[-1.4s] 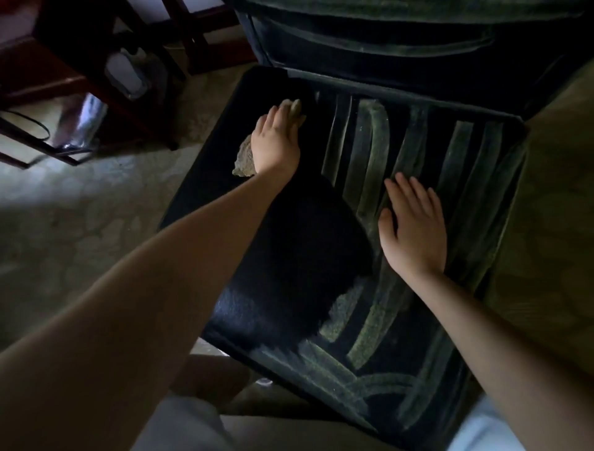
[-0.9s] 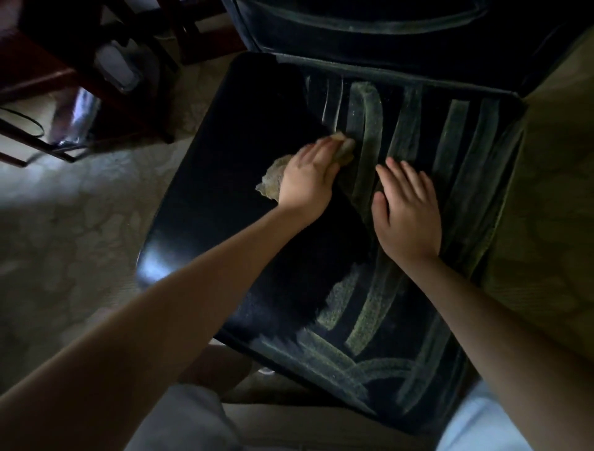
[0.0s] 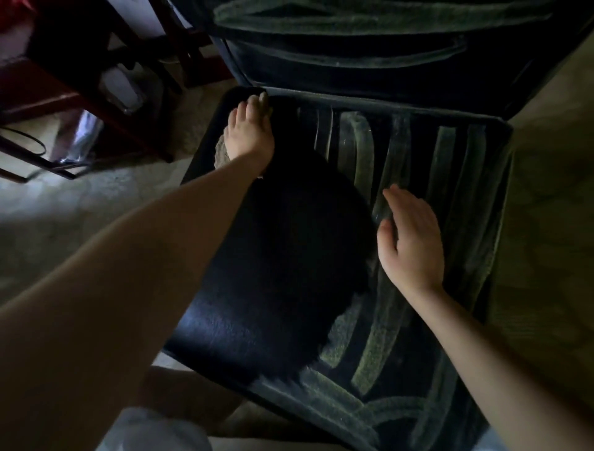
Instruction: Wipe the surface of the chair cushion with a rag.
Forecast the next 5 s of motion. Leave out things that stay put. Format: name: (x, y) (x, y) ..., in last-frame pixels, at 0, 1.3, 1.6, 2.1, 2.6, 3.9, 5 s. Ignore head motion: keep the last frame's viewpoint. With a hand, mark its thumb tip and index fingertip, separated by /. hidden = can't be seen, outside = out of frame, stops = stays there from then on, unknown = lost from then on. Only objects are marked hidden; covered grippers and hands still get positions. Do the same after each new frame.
crumpled beige rag: (238, 138) (278, 149) (261, 111) (297, 136) (335, 178) (334, 152) (313, 134)
black leather swivel chair: (334, 237) (337, 230) (336, 222) (332, 223) (333, 236) (334, 228) (329, 222)
left hand: (260, 115)/(250, 98) (297, 138)/(292, 120) (283, 90)/(277, 74) (334, 124)/(335, 107) (355, 157)/(359, 149) (388, 144)/(387, 137) (353, 110)/(352, 94)
right hand: (389, 217)/(390, 190) (425, 179)/(435, 148) (412, 184)/(416, 162) stops

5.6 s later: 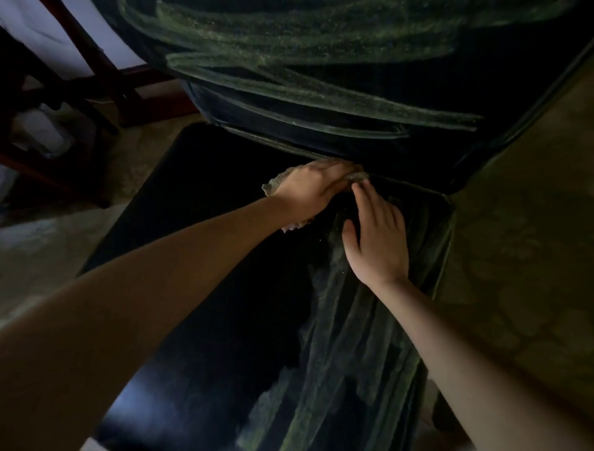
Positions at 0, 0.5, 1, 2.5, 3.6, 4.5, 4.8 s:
crumpled beige rag: (292, 184) (281, 191) (283, 240) (257, 303) outside outside (68, 433)
black leather swivel chair: (283, 265) (280, 275) (275, 296) (268, 278) (244, 331) (243, 332) (243, 322)
left hand: (349, 181)/(352, 166) (331, 189)/(339, 174) (334, 250)/(343, 235) (309, 309)/(322, 288) outside/(145, 431) outside (60, 444)/(55, 424)
right hand: (350, 218)/(356, 184) (347, 193)/(351, 170) (360, 258)/(367, 230) (345, 349)/(348, 309) outside/(326, 405) outside/(325, 414) outside/(325, 411)

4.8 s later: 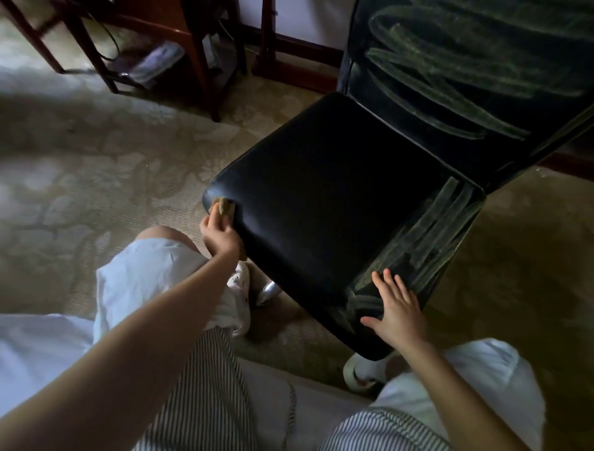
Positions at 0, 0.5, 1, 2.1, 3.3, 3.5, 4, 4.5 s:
crumpled beige rag: (225, 214) (270, 268) (325, 309) (302, 298) (255, 216) (266, 246) (234, 194) (244, 218)
black leather swivel chair: (357, 200) (353, 201) (353, 203) (359, 200) (351, 193) (346, 194) stops
left hand: (223, 215)/(217, 207) (278, 275)/(269, 260) (329, 324)/(322, 300) (308, 303)/(302, 289) (261, 217)/(257, 208) (305, 239)/(304, 228) (240, 192)/(235, 187) (275, 205)/(270, 196)
right hand: (360, 312)/(376, 267) (358, 314)/(374, 269) (358, 313)/(371, 268) (345, 330)/(339, 277) (298, 272)/(309, 231) stops

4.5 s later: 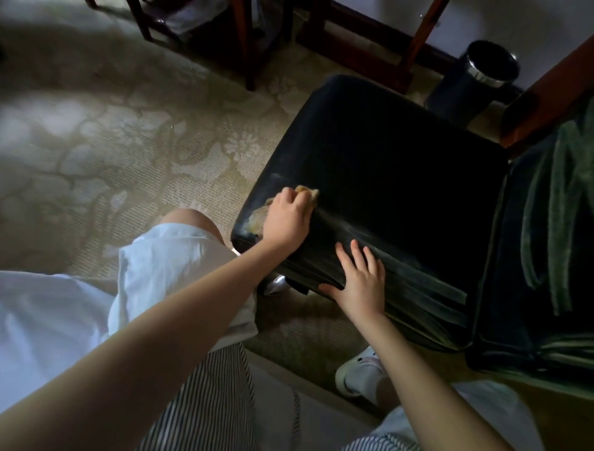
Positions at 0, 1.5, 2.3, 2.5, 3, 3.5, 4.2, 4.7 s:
crumpled beige rag: (274, 212) (319, 245) (320, 219) (313, 246) (356, 198) (339, 252) (354, 209) (372, 289)
black leather swivel chair: (390, 205) (404, 205) (411, 205) (408, 209) (407, 210) (406, 207) (412, 210) (411, 207)
left hand: (310, 205)/(306, 193) (363, 263)/(373, 247) (361, 240)/(363, 224) (350, 271)/(354, 257) (379, 204)/(377, 187) (385, 270)/(380, 256) (387, 207)/(383, 188) (416, 308)/(412, 290)
right hand: (320, 279)/(340, 237) (353, 286)/(384, 243) (361, 305)/(406, 259) (361, 305)/(406, 258) (377, 330)/(412, 279) (379, 335)/(409, 288) (403, 319)/(453, 291) (398, 320)/(448, 295)

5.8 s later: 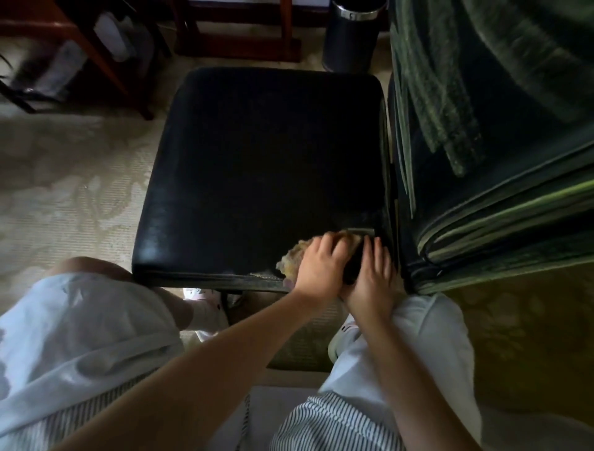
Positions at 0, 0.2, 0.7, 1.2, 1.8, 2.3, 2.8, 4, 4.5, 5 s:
crumpled beige rag: (302, 259) (305, 276) (294, 200) (324, 254) (337, 191) (340, 242) (344, 162) (337, 160) (320, 98) (331, 127)
black leather swivel chair: (288, 172) (285, 176) (280, 172) (282, 172) (284, 172) (284, 175) (288, 165) (285, 156) (291, 167) (289, 171)
left hand: (343, 262)/(344, 241) (349, 282)/(352, 264) (327, 190)/(324, 168) (366, 279)/(378, 258) (376, 189)/(378, 169) (389, 258)/(402, 238) (382, 158)/(384, 148) (375, 174)/(386, 172) (345, 74)/(344, 66) (374, 130)/(379, 124)
right hand: (335, 289)/(363, 248) (341, 295)/(371, 250) (347, 276)/(391, 239) (364, 282)/(393, 248) (359, 274)/(396, 239) (376, 275)/(413, 237) (374, 220)/(383, 191) (366, 183)/(382, 165) (362, 185)/(373, 170) (362, 184)/(377, 166)

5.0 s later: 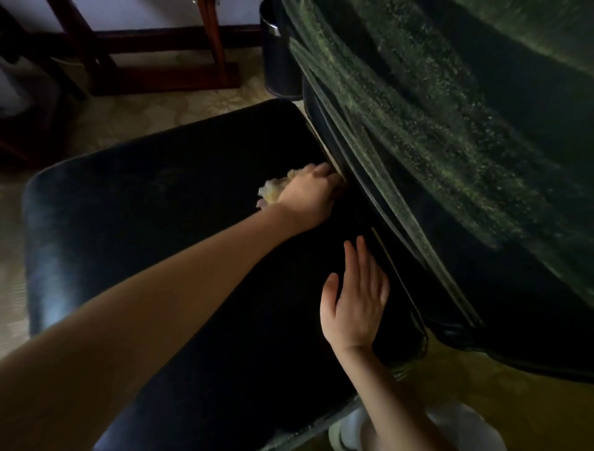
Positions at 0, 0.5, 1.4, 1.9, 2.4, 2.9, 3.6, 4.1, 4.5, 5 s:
crumpled beige rag: (282, 189) (282, 218) (286, 180) (272, 158) (296, 232) (296, 200) (318, 250) (313, 316) (265, 312) (325, 330)
black leather swivel chair: (232, 270) (232, 265) (233, 277) (232, 275) (224, 258) (228, 272) (229, 276) (240, 270) (235, 276) (242, 286)
left hand: (338, 188)/(342, 177) (332, 179)/(331, 173) (339, 180)/(335, 174) (321, 143)/(317, 137) (363, 229)/(366, 226) (342, 182)/(339, 174) (380, 246)/(380, 234) (386, 319)/(392, 301) (295, 289)/(295, 266) (382, 310)/(384, 286)
right hand: (336, 272)/(350, 241) (337, 271)/(344, 245) (337, 275)/(340, 249) (335, 276)/(339, 247) (339, 278)/(338, 261) (342, 334)/(377, 279) (361, 366)/(396, 304) (364, 376)/(398, 309) (391, 386)/(418, 324) (401, 370)/(422, 322)

